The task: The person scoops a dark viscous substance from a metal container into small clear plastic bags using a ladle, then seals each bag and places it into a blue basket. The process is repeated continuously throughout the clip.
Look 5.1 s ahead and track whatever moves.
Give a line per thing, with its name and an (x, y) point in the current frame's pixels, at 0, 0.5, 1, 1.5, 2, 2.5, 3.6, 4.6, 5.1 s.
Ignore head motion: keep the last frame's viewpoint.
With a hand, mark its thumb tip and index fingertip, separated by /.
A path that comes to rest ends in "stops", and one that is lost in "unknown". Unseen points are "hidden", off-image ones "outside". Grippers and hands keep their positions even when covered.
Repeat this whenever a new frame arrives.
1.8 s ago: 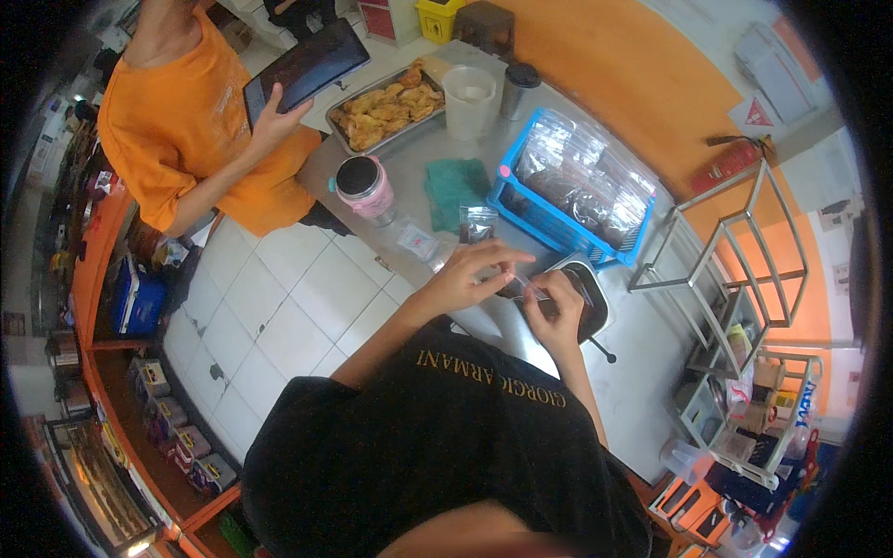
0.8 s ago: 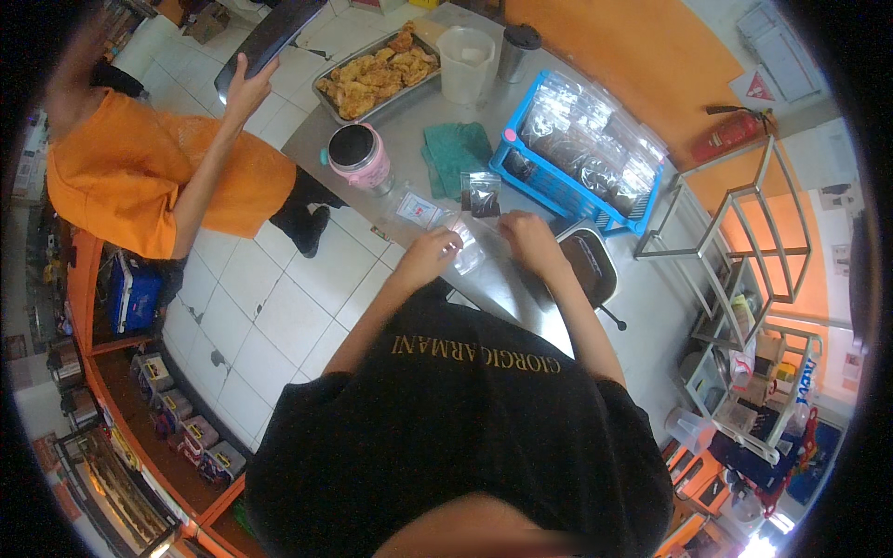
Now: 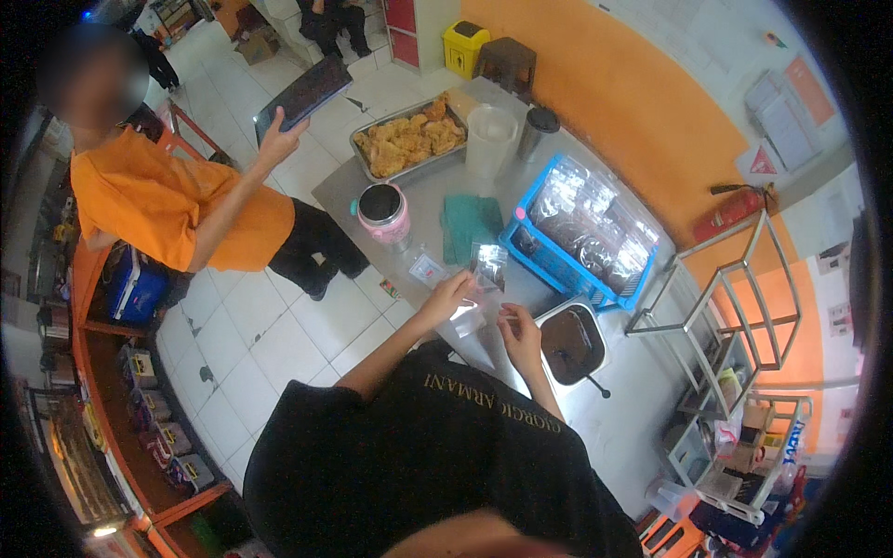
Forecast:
black long-handled ladle: (583, 374) (583, 374) (583, 374) (583, 374) hidden hidden (576, 363) (570, 368) (605, 352)
small clear zip bag: (479, 303) (531, 298) (581, 321) (579, 320) (579, 334) (569, 327) (536, 328) (553, 312) (555, 294)
left hand: (472, 283)/(474, 291) (522, 282)/(520, 270) (574, 341)/(575, 337) (561, 340)/(557, 333) (568, 340)/(560, 291) (563, 310)/(567, 293) (532, 346)/(552, 316) (551, 329)/(561, 294) (558, 312)/(568, 275)
right hand: (501, 319)/(503, 312) (534, 323)/(534, 325) (568, 341)/(567, 347) (563, 339)/(563, 344) (591, 342)/(602, 329) (583, 336)/(603, 326) (590, 370)/(604, 365) (578, 373)/(582, 371) (619, 375)/(619, 375)

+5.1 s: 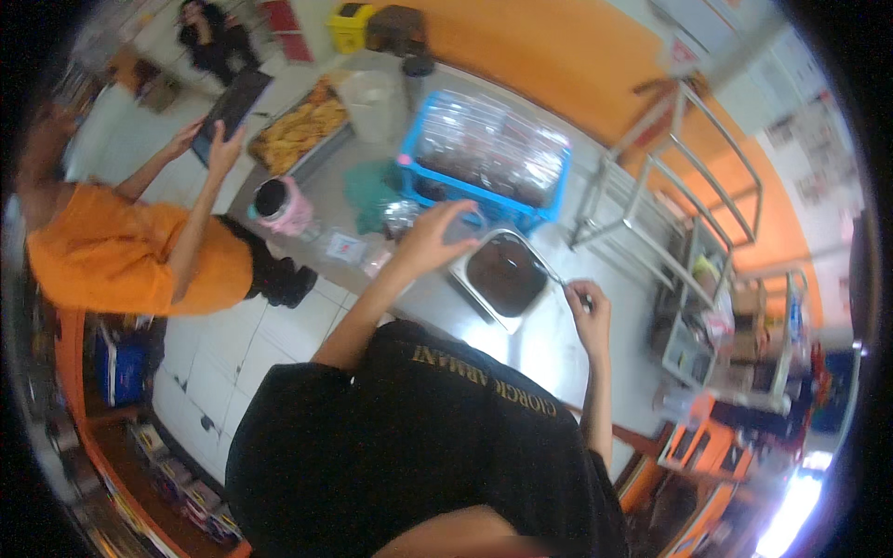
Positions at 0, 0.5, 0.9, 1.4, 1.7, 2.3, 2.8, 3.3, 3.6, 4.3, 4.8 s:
black long-handled ladle: (547, 272) (576, 259) (565, 256) (562, 248) (559, 249) (532, 298) (546, 266) stops
small clear zip bag: (465, 227) (490, 247) (502, 253) (505, 250) (504, 250) (483, 248) (494, 268) (470, 271) (461, 272) (423, 265) (410, 241)
left hand: (475, 244)/(472, 204) (495, 264)/(497, 225) (503, 271)/(501, 229) (505, 268)/(504, 222) (505, 270)/(505, 224) (485, 261)/(489, 248) (481, 266)/(488, 249) (455, 263)/(452, 227) (452, 266)/(450, 230) (414, 259)/(413, 233) (403, 279)/(400, 275)
right hand: (569, 292)/(570, 292) (609, 286)/(609, 281) (602, 281)/(605, 276) (603, 279)/(605, 268) (595, 279)/(597, 268) (564, 309)/(565, 299) (515, 273)/(518, 269) (495, 274)/(498, 274) (480, 275)/(487, 272) (432, 265)/(435, 260) (431, 251)/(434, 249)

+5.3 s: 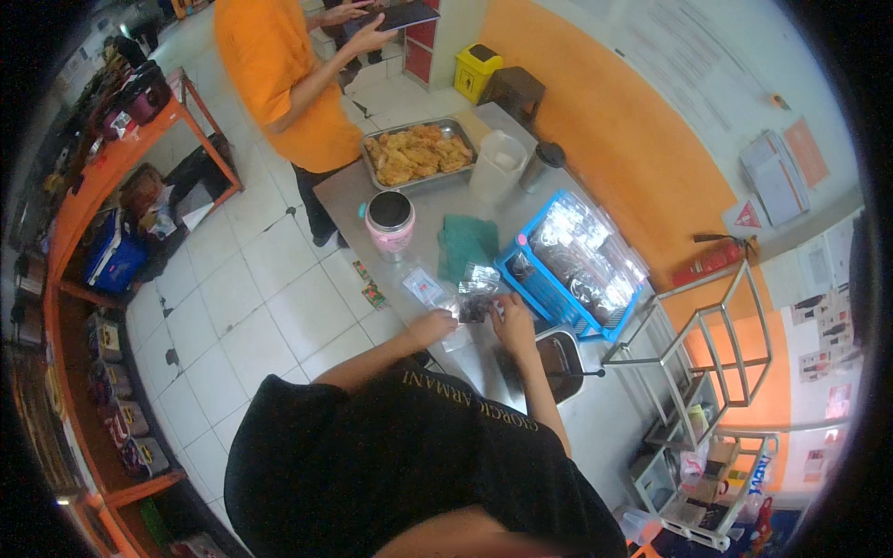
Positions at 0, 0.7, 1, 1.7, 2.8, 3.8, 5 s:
small clear zip bag: (452, 328) (525, 342) (559, 353) (557, 373) (555, 367) stops
left hand: (452, 335)/(450, 328) (524, 342)/(527, 331) (547, 357)/(551, 337) (558, 373)/(560, 364) (552, 391)/(543, 386) (540, 377)/(540, 368) (548, 350)/(553, 323)
right hand: (494, 310)/(497, 301) (522, 349)/(523, 345) (567, 368)/(558, 357) (554, 384)/(565, 385) (549, 393)/(556, 397) (546, 380)/(547, 380) (560, 378)/(570, 372)

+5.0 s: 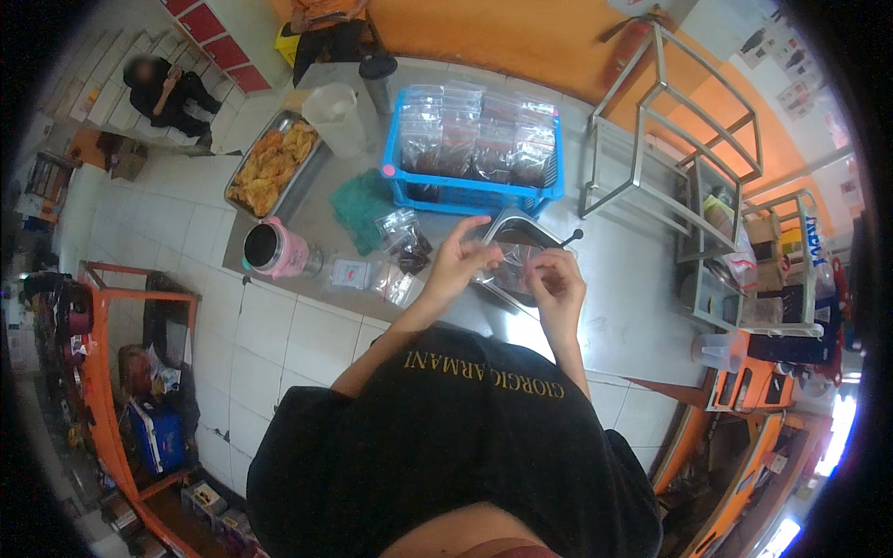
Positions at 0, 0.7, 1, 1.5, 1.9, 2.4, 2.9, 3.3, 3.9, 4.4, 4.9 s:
black long-handled ladle: (562, 243) (562, 243) (543, 266) (526, 281) (533, 289) (570, 270) (578, 248) (573, 246) (572, 245) (562, 268) (560, 262)
small clear zip bag: (509, 265) (503, 282) (456, 259) (448, 248) (454, 246) (468, 238) (497, 247) (505, 251) (509, 248) (486, 247) (508, 279)
left hand: (496, 255)/(487, 221) (500, 305)/(512, 261) (471, 278)/(467, 235) (459, 268)/(455, 225) (461, 264)/(458, 223) (481, 258)/(477, 214) (509, 273)/(503, 218) (513, 278)/(510, 218) (516, 275)/(510, 226) (489, 259)/(490, 240) (484, 279)/(490, 259)
right hand: (529, 273)/(535, 261) (507, 296)/(516, 276) (560, 253)/(570, 237) (543, 284)/(548, 281) (548, 298)/(553, 294) (585, 285)/(588, 281) (611, 274)/(617, 269) (609, 270)/(617, 265) (604, 267)/(609, 258) (579, 290)/(577, 290) (521, 283)/(525, 273)

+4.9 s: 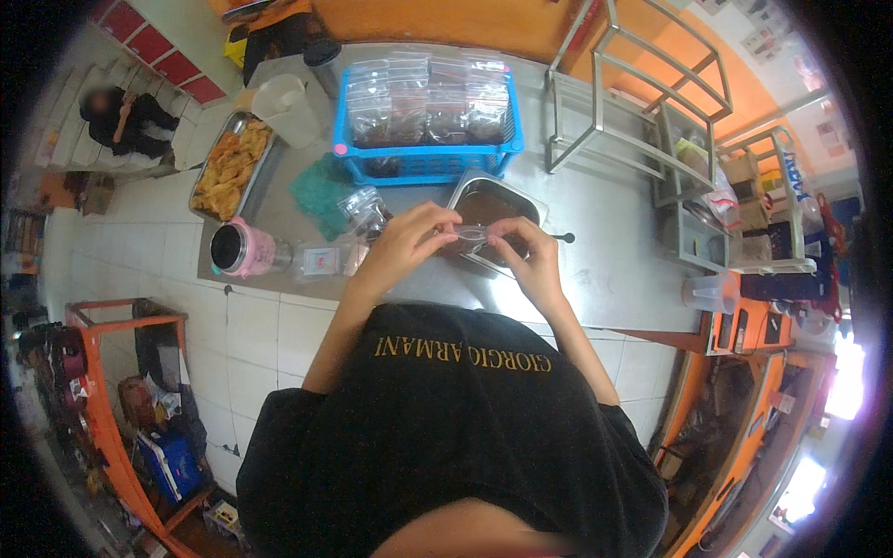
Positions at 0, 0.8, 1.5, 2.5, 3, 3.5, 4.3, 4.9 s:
small clear zip bag: (472, 237) (426, 249) (395, 220) stops
small clear zip bag: hidden hidden hidden (454, 231) (459, 233) (474, 228) (487, 237) (474, 238)
left hand: (451, 243)/(454, 222) (422, 252)/(423, 231) (373, 244)/(362, 230) (457, 256)/(453, 247) (456, 252)/(452, 245) (464, 244)/(451, 243) (395, 214)/(391, 201) (478, 261)/(483, 213)
right hand: (490, 243)/(494, 232) (443, 260)/(445, 250) (466, 266)/(465, 260) (460, 253)/(472, 258) (464, 251)/(469, 252) (491, 237)/(500, 238) (516, 243)/(512, 234) (487, 248)/(491, 228)

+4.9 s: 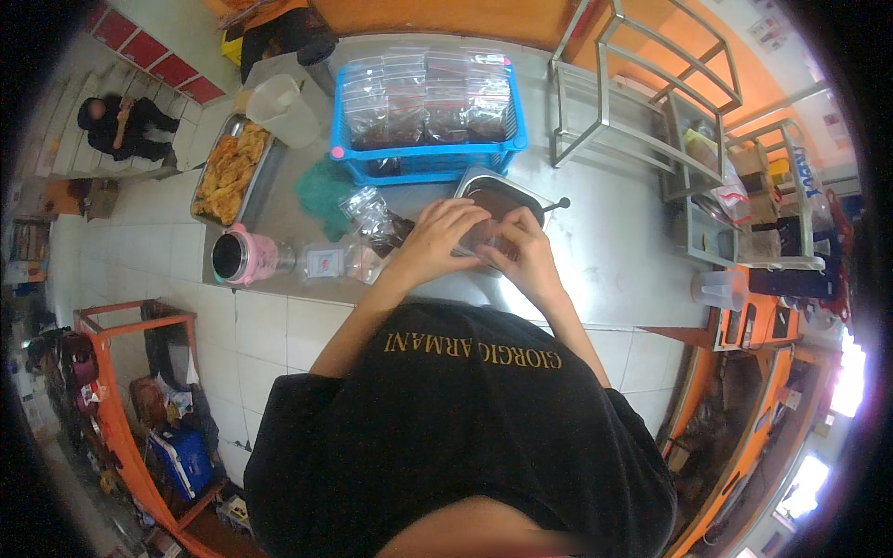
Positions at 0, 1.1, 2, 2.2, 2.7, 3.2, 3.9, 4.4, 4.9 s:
black long-handled ladle: (546, 209) (511, 247) (533, 213) (529, 217) (526, 214) (528, 199) (560, 258) stops
small clear zip bag: (477, 239) (422, 222) (456, 214) (461, 216) (467, 212) (465, 207) (484, 233) (473, 239) (455, 244)
left hand: (482, 262)/(486, 213) (436, 242)/(429, 194) (468, 237)/(458, 184) (474, 238)/(460, 181) (478, 233)/(462, 178) (475, 228)/(466, 187) (461, 240)/(467, 228) (452, 234)/(446, 188) (447, 245)/(452, 208)
right hand: (491, 249)/(494, 228) (534, 253)/(535, 245) (580, 223)/(580, 217) (576, 224)/(577, 217) (576, 220)/(575, 211) (565, 221)/(563, 214) (503, 242)/(506, 222) (495, 250)/(498, 243) (463, 250)/(467, 243)

